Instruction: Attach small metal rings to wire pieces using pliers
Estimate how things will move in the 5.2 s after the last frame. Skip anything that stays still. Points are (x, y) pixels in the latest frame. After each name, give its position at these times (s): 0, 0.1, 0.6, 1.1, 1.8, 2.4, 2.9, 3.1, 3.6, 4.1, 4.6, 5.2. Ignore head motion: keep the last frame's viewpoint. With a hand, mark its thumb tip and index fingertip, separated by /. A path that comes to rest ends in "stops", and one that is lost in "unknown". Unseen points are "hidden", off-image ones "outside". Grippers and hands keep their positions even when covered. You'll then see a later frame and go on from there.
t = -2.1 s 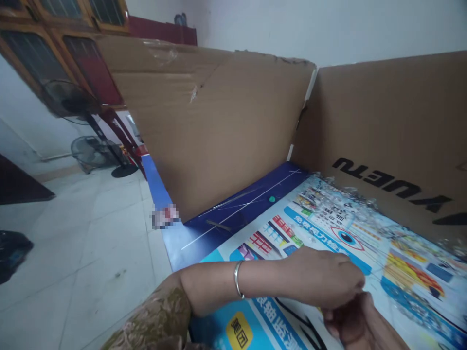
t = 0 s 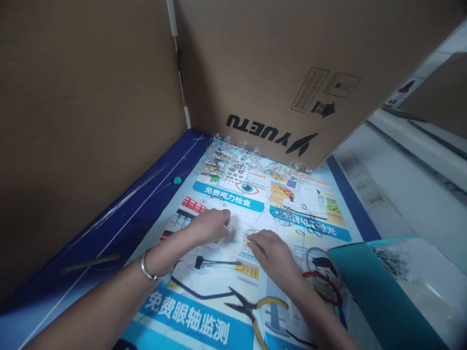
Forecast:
left hand: (224, 231)/(226, 228) (225, 231)/(225, 227) (219, 232)/(220, 233) (220, 236)/(220, 237) (221, 224)/(219, 228) (228, 220)/(229, 226) (229, 215)/(229, 222) (227, 214)/(227, 221) (229, 214)/(228, 221) (230, 215)/(229, 221) (242, 233)/(256, 237) (255, 226)/(264, 229)
right hand: (252, 243)/(247, 241) (250, 244)/(245, 242) (246, 247)/(239, 246) (246, 248)/(239, 245) (277, 239)/(276, 245) (280, 245)/(281, 249) (284, 246)/(281, 248) (284, 249)/(282, 249) (294, 251)/(290, 255) (287, 249)/(284, 250) (288, 253)/(286, 257) (283, 256)/(278, 258)

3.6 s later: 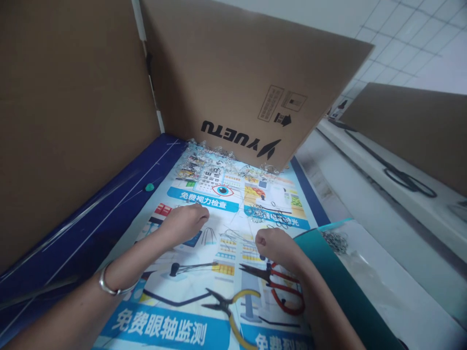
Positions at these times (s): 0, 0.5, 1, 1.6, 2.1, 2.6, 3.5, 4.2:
bundle of U-shaped bent wires: (209, 235) (209, 235) hidden hidden (226, 238) (219, 236) (210, 234) (206, 236)
left hand: (204, 217)/(204, 223) (206, 217)/(205, 223) (217, 234)/(231, 236) (230, 226)/(238, 228) (224, 232)/(227, 239) (215, 229)/(220, 235) (204, 228)/(212, 229) (200, 228)/(201, 231)
right hand: (265, 244)/(261, 248) (259, 243)/(257, 244) (260, 246)/(258, 251) (255, 250)/(251, 253) (237, 243)/(234, 243) (224, 232)/(225, 235) (216, 230)/(212, 235) (216, 232)/(216, 239)

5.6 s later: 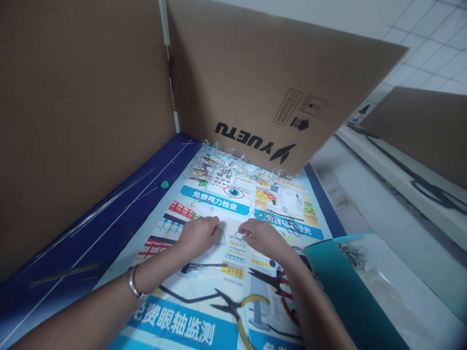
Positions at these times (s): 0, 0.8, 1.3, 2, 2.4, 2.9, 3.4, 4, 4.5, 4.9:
left hand: (217, 229)/(213, 230) (214, 227)/(213, 231) (209, 216)/(212, 221) (221, 236)/(220, 234) (214, 238)/(216, 237) (211, 231)/(212, 238) (208, 233)/(209, 240) (209, 232)/(208, 239) (210, 232)/(211, 239) (209, 232)/(212, 239)
right hand: (248, 235)/(242, 235) (247, 233)/(245, 237) (238, 234)/(235, 235) (227, 233)/(228, 234) (225, 233)/(226, 234) (226, 231)/(227, 234) (234, 229)/(234, 233) (239, 238)/(238, 236) (234, 235)/(234, 236) (226, 232)/(227, 234)

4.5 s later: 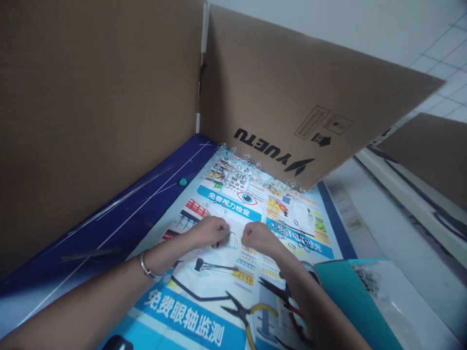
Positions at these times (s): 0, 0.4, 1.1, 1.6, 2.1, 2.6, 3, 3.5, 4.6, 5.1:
left hand: (224, 234)/(224, 241) (223, 234)/(225, 241) (231, 236)/(230, 231) (231, 234)/(230, 234) (232, 232)/(229, 234) (230, 222)/(229, 229) (226, 217)/(227, 224) (234, 229)/(234, 235) (225, 231)/(227, 235) (226, 232)/(227, 235)
right hand: (246, 240)/(246, 242) (238, 236)/(238, 238) (277, 240)/(278, 246) (284, 246)/(280, 251) (277, 238)/(273, 241) (275, 245)/(273, 250) (271, 244)/(267, 243) (250, 241)/(249, 243) (240, 240)/(240, 243) (259, 244)/(257, 246)

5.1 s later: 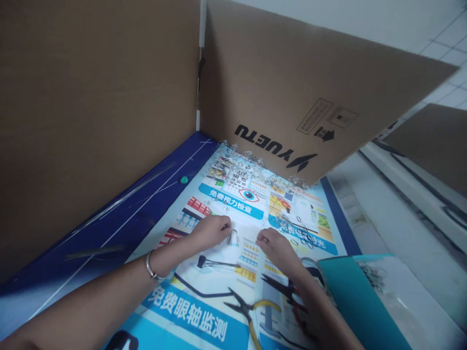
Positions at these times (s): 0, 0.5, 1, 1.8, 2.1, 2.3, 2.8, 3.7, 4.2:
left hand: (229, 229)/(229, 232) (228, 228)/(228, 232) (227, 228)/(228, 233) (209, 271)/(211, 272) (163, 315)/(172, 311) (162, 307)/(166, 304) (155, 294)/(158, 295) (120, 266)/(129, 258) (98, 258)/(110, 251)
right hand: (262, 241)/(260, 243) (254, 236)/(250, 237) (237, 236)/(231, 229) stops

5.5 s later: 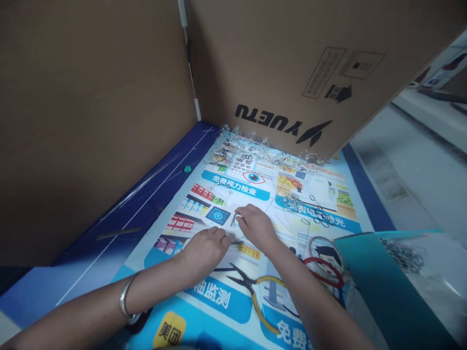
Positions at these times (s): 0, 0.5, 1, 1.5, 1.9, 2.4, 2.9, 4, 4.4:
small bunch of straight wire pieces: (236, 243) (236, 246) (233, 250) (231, 252) (227, 250) (220, 255) (213, 254) stops
left hand: (220, 246)/(226, 247) (218, 246)/(222, 247) (217, 247)/(222, 247) (214, 252)/(220, 252) (211, 248)/(217, 248) (215, 247)/(213, 248) (217, 225)/(215, 230) (228, 212)/(228, 219) (230, 212)/(228, 220)
right hand: (239, 217)/(236, 213) (242, 214)/(237, 214) (244, 213)/(239, 213) (242, 216)/(239, 218) (243, 216)/(240, 218) (241, 218)/(243, 224) (246, 221)/(247, 225) (251, 224)/(249, 227) (251, 225)/(249, 226)

